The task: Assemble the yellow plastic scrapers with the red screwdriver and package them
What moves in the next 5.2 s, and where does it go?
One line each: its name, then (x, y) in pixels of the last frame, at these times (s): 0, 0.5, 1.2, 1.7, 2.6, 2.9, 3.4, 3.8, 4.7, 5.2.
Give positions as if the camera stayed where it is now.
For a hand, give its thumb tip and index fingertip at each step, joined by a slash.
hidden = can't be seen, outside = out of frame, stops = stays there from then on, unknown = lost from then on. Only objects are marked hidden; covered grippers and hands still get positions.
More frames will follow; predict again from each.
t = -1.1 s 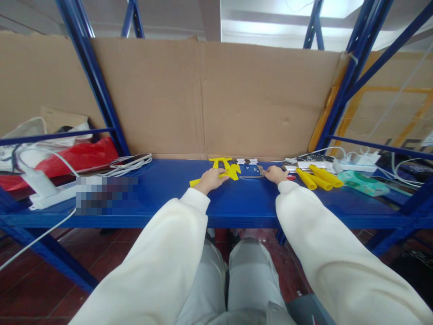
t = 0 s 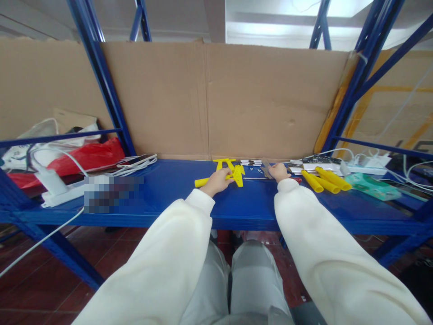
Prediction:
metal scraper blade: (267, 168) (239, 168) (240, 171) (241, 172) (248, 177) (250, 177) (246, 170) (239, 165) (239, 169) (240, 170)
left hand: (234, 181)/(233, 176) (233, 179)/(233, 176) (231, 177)/(231, 173) (232, 177)/(232, 173) (235, 180)/(246, 175) (238, 180)/(249, 176) (237, 176)/(245, 171) (231, 169)/(237, 163) (231, 174)/(237, 169) (231, 173)/(237, 169)
right hand: (264, 166)/(267, 170) (243, 171)/(244, 174) (236, 177)/(246, 181) (237, 179)/(246, 179) (242, 168)/(247, 172) (244, 167)/(250, 173) (250, 164)/(252, 168) (247, 173)/(245, 171) (248, 174)/(248, 172) (259, 163)/(258, 164)

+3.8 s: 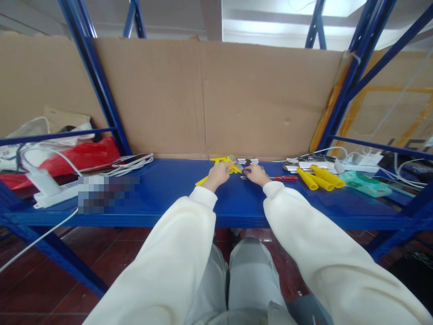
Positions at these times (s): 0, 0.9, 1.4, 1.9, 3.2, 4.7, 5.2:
yellow plastic clamp plate: hidden (244, 169) (250, 165) (257, 163) (244, 167) (241, 172) (239, 174)
left hand: (228, 168)/(235, 162) (229, 173)/(234, 168) (228, 172)/(234, 167) (229, 174)/(234, 168) (231, 175)/(237, 170) (232, 178)/(237, 175) (231, 179)/(234, 178)
right hand: (244, 171)/(242, 170) (245, 173)/(245, 171) (256, 162)/(255, 162) (251, 153)/(255, 157) (234, 167)/(242, 172) (235, 167)/(245, 170) (237, 171)/(234, 171)

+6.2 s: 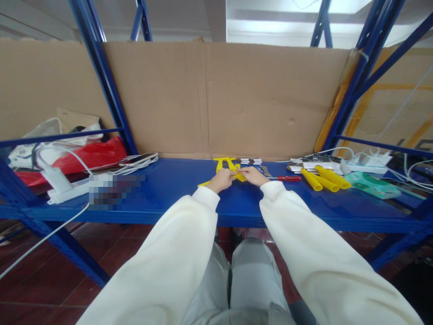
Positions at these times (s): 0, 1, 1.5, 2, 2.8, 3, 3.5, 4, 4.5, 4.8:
small metal screw: hidden hidden hidden hidden hidden (253, 169) (249, 166) (242, 167) stops
right hand: (241, 171)/(233, 171) (238, 174)/(242, 172) (239, 173)/(242, 174) (258, 172)/(250, 168) (253, 171)/(249, 170) (253, 172)/(251, 172) (247, 166)/(249, 170) (242, 167)/(245, 170) (243, 169)/(242, 172) (242, 169)/(241, 172)

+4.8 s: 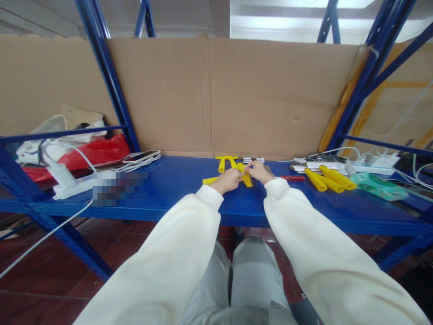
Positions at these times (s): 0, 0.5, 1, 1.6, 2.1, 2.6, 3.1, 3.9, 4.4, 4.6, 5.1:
yellow plastic scraper handle: (228, 178) (227, 178) (226, 177) (226, 177) (224, 176) (220, 164) (218, 168) (225, 180) stops
yellow plastic clamp plate: (246, 176) (246, 174) (244, 172) (243, 172) (242, 172) (232, 150) (216, 147) (231, 164) stops
left hand: (241, 179)/(245, 175) (240, 177)/(244, 172) (238, 176)/(243, 167) (235, 176)/(240, 166) (235, 176)/(239, 165) (228, 159)/(231, 145) (226, 154)/(221, 155) (239, 171)/(234, 168) (236, 172)/(236, 168) (237, 172)/(235, 168) (240, 170)/(235, 167)
right hand: (244, 168)/(243, 171) (249, 163)/(248, 162) (239, 173)/(243, 173) (238, 173)/(244, 172) (240, 168)/(241, 170) (266, 170)/(261, 165) (266, 171)/(261, 168) (265, 173)/(267, 168) (264, 173)/(268, 169) (264, 173)/(268, 170) (264, 172)/(260, 170)

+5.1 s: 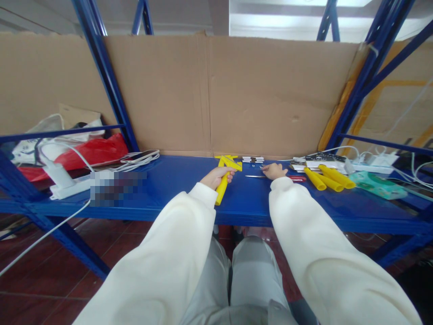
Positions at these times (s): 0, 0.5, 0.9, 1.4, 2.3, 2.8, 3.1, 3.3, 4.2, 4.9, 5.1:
small metal screw: hidden hidden (260, 169) (254, 168) (242, 164) (242, 164) (242, 165) (242, 165) (241, 164) hidden hidden
right hand: (263, 171)/(259, 169) (264, 172)/(262, 172) (261, 170)/(259, 172) (253, 168)/(254, 171) (239, 164)/(241, 167) (240, 164)/(241, 167) (240, 164)/(242, 167) (239, 164)/(241, 167) (239, 163)/(243, 162) (269, 175)/(268, 175) (267, 174)/(267, 175)

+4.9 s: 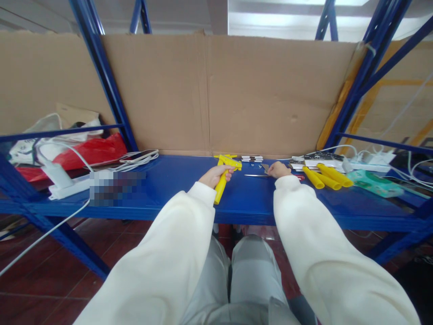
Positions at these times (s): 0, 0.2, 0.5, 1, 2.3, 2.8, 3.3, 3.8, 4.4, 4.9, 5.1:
yellow plastic clamp plate: (231, 162) (231, 162) (232, 162) (230, 162) (227, 165) (227, 164) (227, 165) (227, 165) (226, 164) (224, 164) (223, 164)
red screwdriver: (278, 177) (278, 177) (278, 177) (278, 177) hidden (270, 170) (270, 170) (270, 170) (269, 169) stops
left hand: (236, 168)/(233, 165) (237, 167)/(234, 165) (236, 169)/(235, 166) (235, 169)/(233, 166) (231, 173)/(231, 170) (231, 173)/(232, 170) (234, 173)/(230, 170) (234, 173)/(231, 170) (232, 173)/(231, 172) (228, 174)/(229, 173) (226, 174)/(229, 173)

